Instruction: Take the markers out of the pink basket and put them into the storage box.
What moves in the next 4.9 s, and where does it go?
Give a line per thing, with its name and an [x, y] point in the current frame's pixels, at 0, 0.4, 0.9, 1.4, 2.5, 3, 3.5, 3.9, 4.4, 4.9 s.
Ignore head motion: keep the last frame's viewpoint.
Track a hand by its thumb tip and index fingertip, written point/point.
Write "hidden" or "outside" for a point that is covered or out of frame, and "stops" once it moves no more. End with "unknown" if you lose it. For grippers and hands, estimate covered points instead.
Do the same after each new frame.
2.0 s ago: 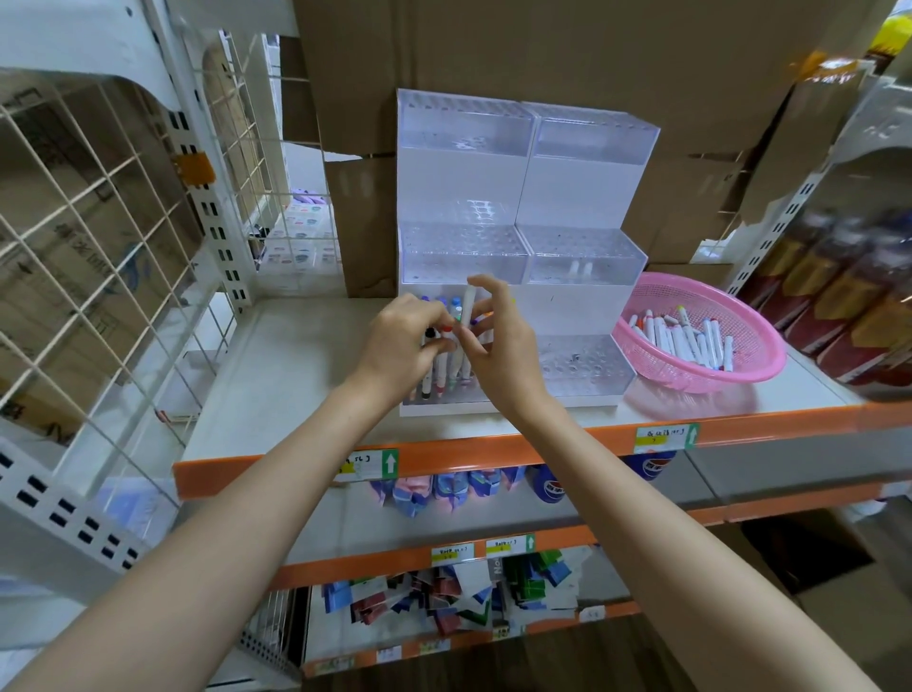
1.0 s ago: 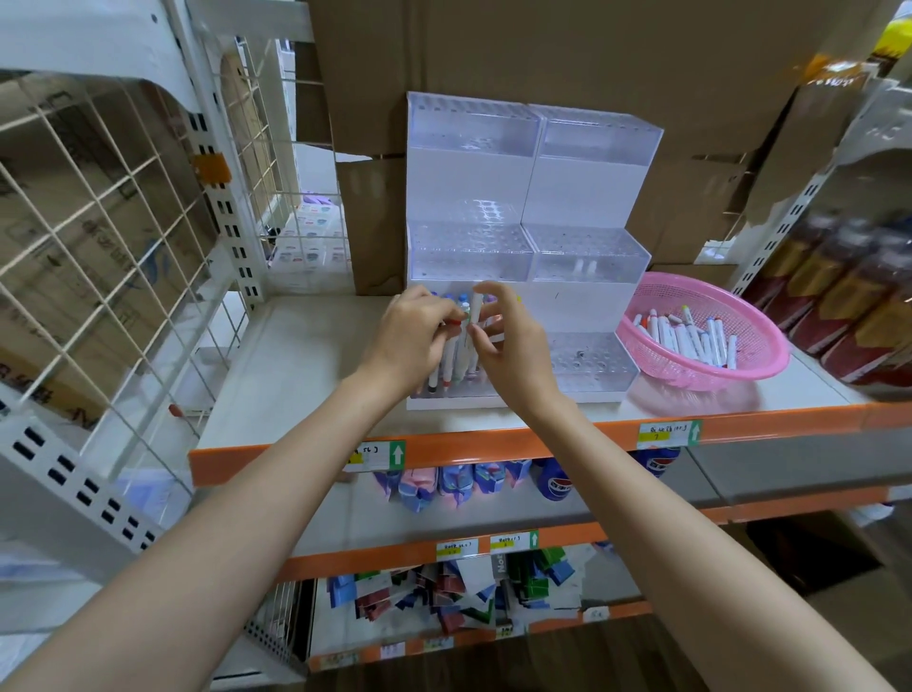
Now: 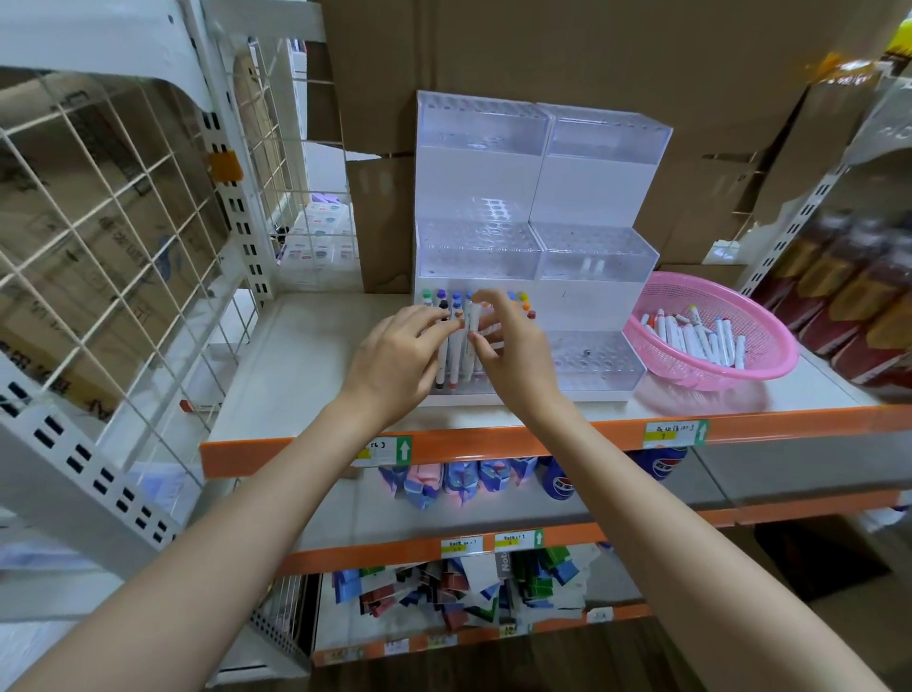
white marker with brown cap: hidden hidden hidden hidden hidden hidden [681, 326] [694, 300] [723, 283] [628, 284]
white marker with mauve cap: hidden hidden hidden hidden hidden hidden hidden [713, 309] [742, 288] [649, 289]
left hand: [426, 356]/[451, 322] [423, 359]/[451, 319] [425, 359]/[453, 319] [546, 338]/[550, 302] [675, 332]/[656, 321] [683, 338]/[666, 334] [683, 333]/[677, 322] [693, 302]/[706, 263] [725, 292]/[727, 250] [631, 280]/[629, 236]
right hand: [473, 332]/[472, 300] [473, 342]/[475, 316] [477, 340]/[478, 322] [575, 316]/[579, 300] [706, 333]/[710, 324] [705, 333]/[703, 328] [697, 337]/[722, 335] [713, 314]/[709, 272] [735, 298]/[747, 252] [642, 288]/[657, 241]

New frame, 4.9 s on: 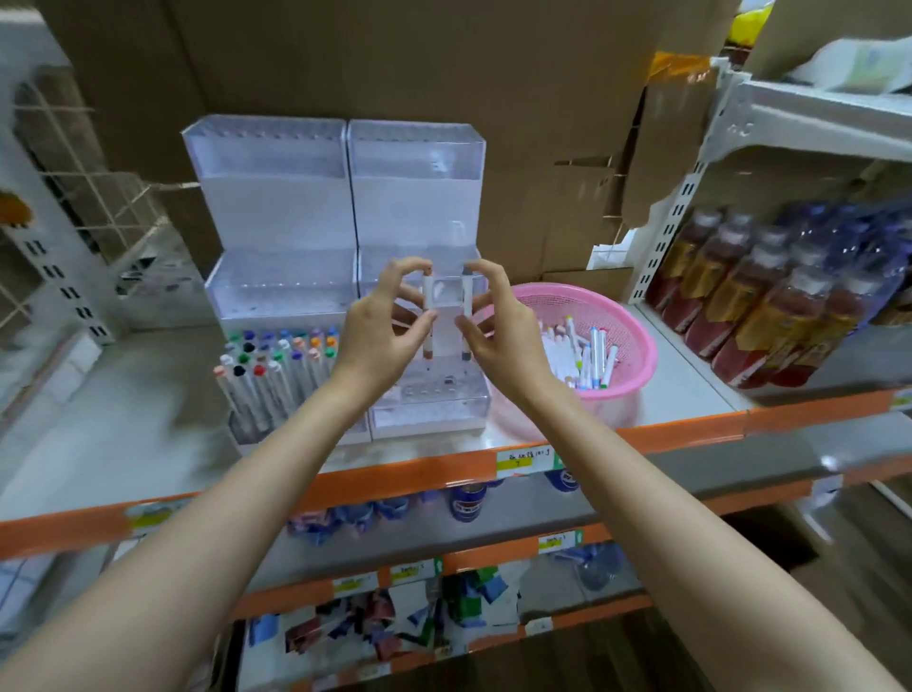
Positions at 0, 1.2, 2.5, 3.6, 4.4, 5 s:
white marker with brown cap: [429, 317] [299, 364] [306, 396] [299, 399] stops
white marker with mauve cap: [467, 317] [320, 358] [318, 362] [314, 395] [322, 393] [322, 393]
left hand: [437, 310]/[427, 265] [294, 342]/[281, 324] [298, 380]/[290, 368] [284, 386]/[288, 360] [496, 364]/[496, 342] [551, 349]/[530, 348]
right hand: [461, 316]/[468, 265] [304, 347]/[312, 306] [309, 351]/[312, 317] [310, 380]/[309, 355] [508, 356]/[511, 337] [560, 355]/[563, 360]

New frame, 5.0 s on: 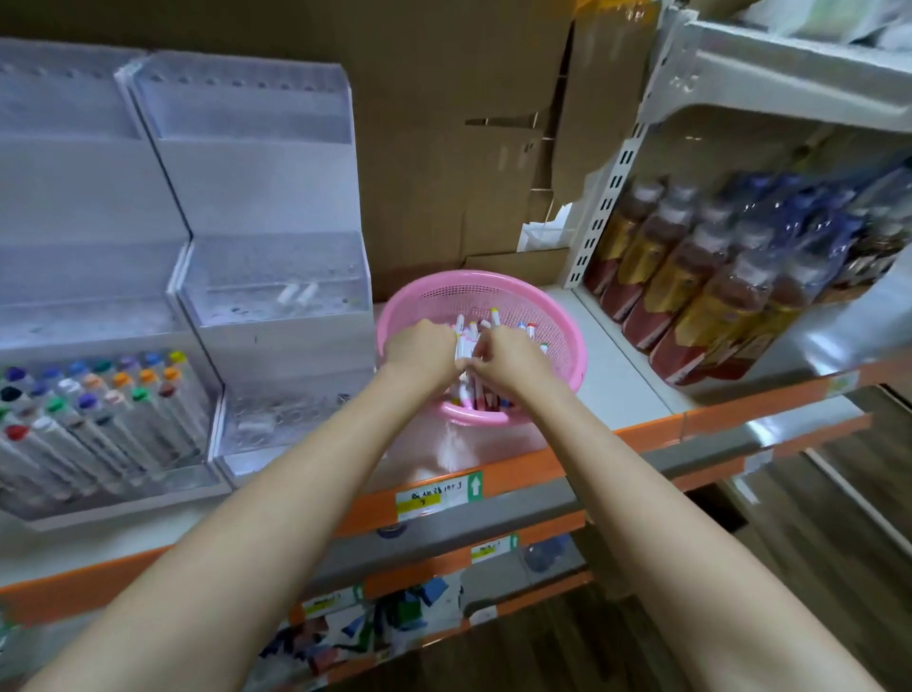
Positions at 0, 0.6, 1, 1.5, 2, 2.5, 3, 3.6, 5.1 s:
white marker with light pink cap: hidden hidden [457, 350] [452, 322] [427, 285] [204, 340] [79, 382] [132, 392] [156, 437]
white marker with dark brown cap: hidden hidden hidden [477, 331] [449, 289] [307, 330] [200, 357] [212, 361] [209, 380]
left hand: [464, 355]/[441, 354] [465, 358]/[437, 353] [458, 349]/[455, 326] [454, 323]/[465, 267] [426, 298]/[434, 244] [201, 342]/[179, 273] [77, 379]/[22, 326] [132, 394]/[97, 348] [142, 425]/[122, 404]
right hand: [477, 360]/[482, 365] [471, 362]/[470, 349] [480, 349]/[473, 336] [471, 338]/[474, 299] [450, 309]/[447, 252] [275, 355]/[266, 287] [137, 386]/[116, 321] [160, 383]/[142, 319] [145, 401]/[137, 344]

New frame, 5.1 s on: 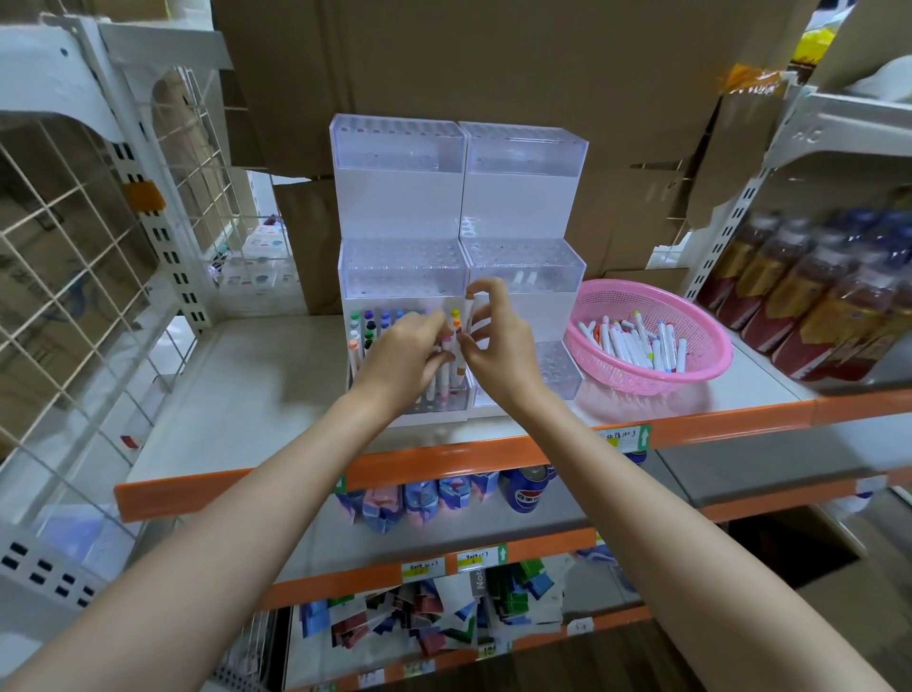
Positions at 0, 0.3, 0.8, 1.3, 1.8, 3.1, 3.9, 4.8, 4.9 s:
white marker with dark brown cap: [465, 335] [463, 340] [459, 351] [460, 366] stops
left hand: [448, 352]/[441, 336] [444, 359]/[441, 346] [423, 358]/[435, 333] [414, 359]/[435, 333] [415, 360]/[437, 334] [622, 333]/[610, 320] [620, 348]/[605, 340] [624, 322]/[617, 307] [627, 315]/[622, 299]
right hand: [459, 333]/[467, 293] [452, 335]/[465, 299] [452, 336]/[459, 314] [459, 355]/[464, 339] [461, 351]/[468, 340] [636, 337]/[641, 320] [630, 348]/[642, 346] [636, 324]/[645, 321] [639, 319]/[648, 314]

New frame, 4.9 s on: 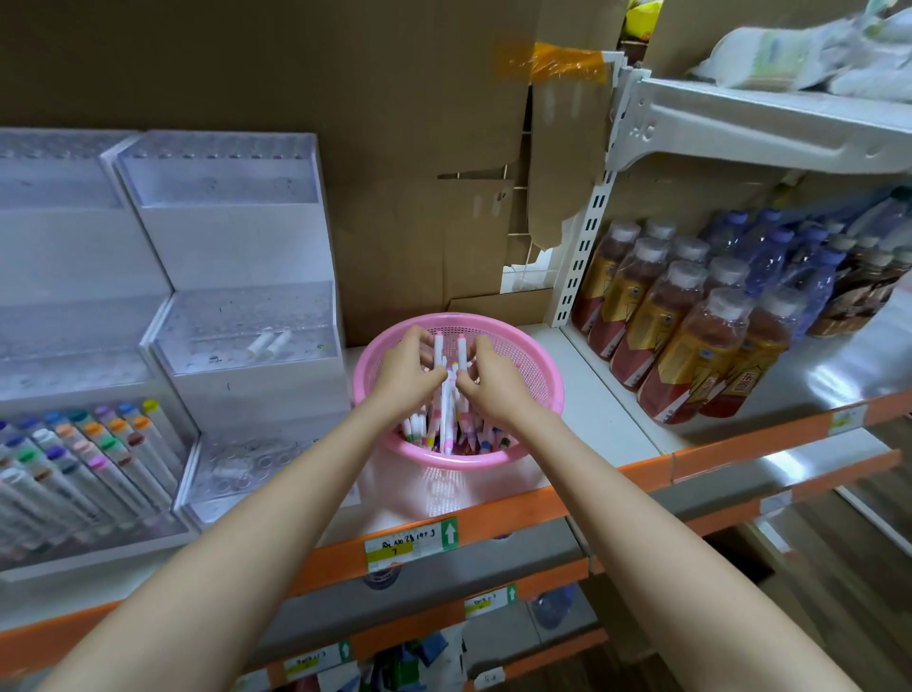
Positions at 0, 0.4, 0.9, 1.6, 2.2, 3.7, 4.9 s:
white marker with coral pink cap: [437, 365] [424, 329] [178, 343] outside outside outside outside
white marker with coral pink cap: [463, 368] [448, 337] [229, 350] outside outside outside outside
left hand: [441, 367]/[436, 346] [428, 335]/[435, 281] [195, 330]/[186, 261] outside outside outside outside
right hand: [458, 370]/[470, 362] [447, 342]/[446, 299] [236, 339]/[225, 281] outside outside outside outside

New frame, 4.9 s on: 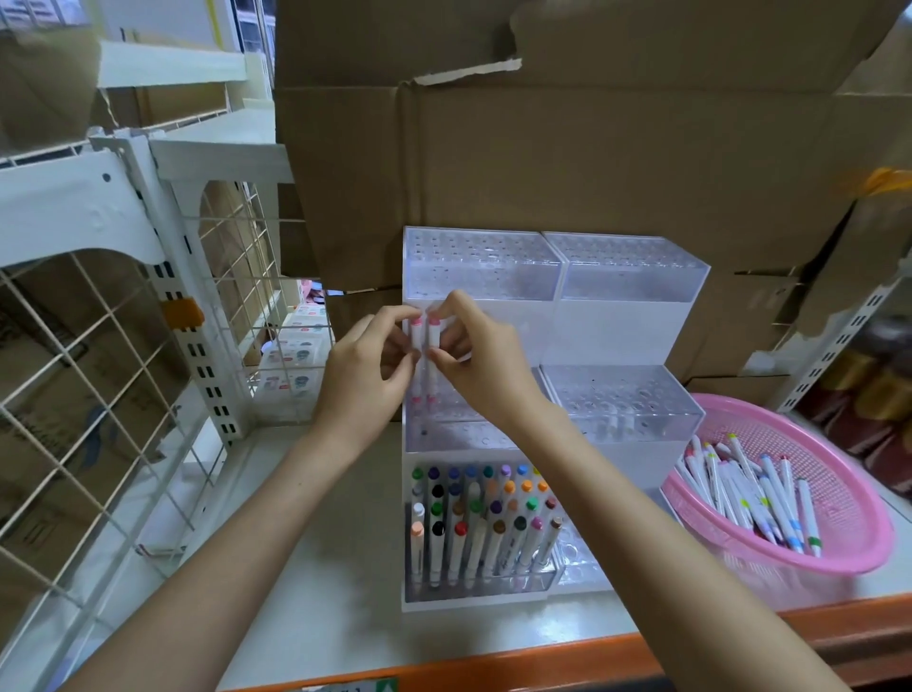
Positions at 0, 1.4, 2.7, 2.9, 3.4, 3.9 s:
left hand: [412, 353]/[421, 313] [645, 471]/[637, 422] [724, 486]/[694, 459] [726, 488]/[694, 469] [722, 474]/[715, 487] [741, 461]/[734, 443]
right hand: [430, 347]/[437, 320] [660, 455]/[679, 391] [758, 484]/[739, 456] [757, 485]/[743, 462] [776, 503]/[769, 485] [755, 495]/[756, 460]

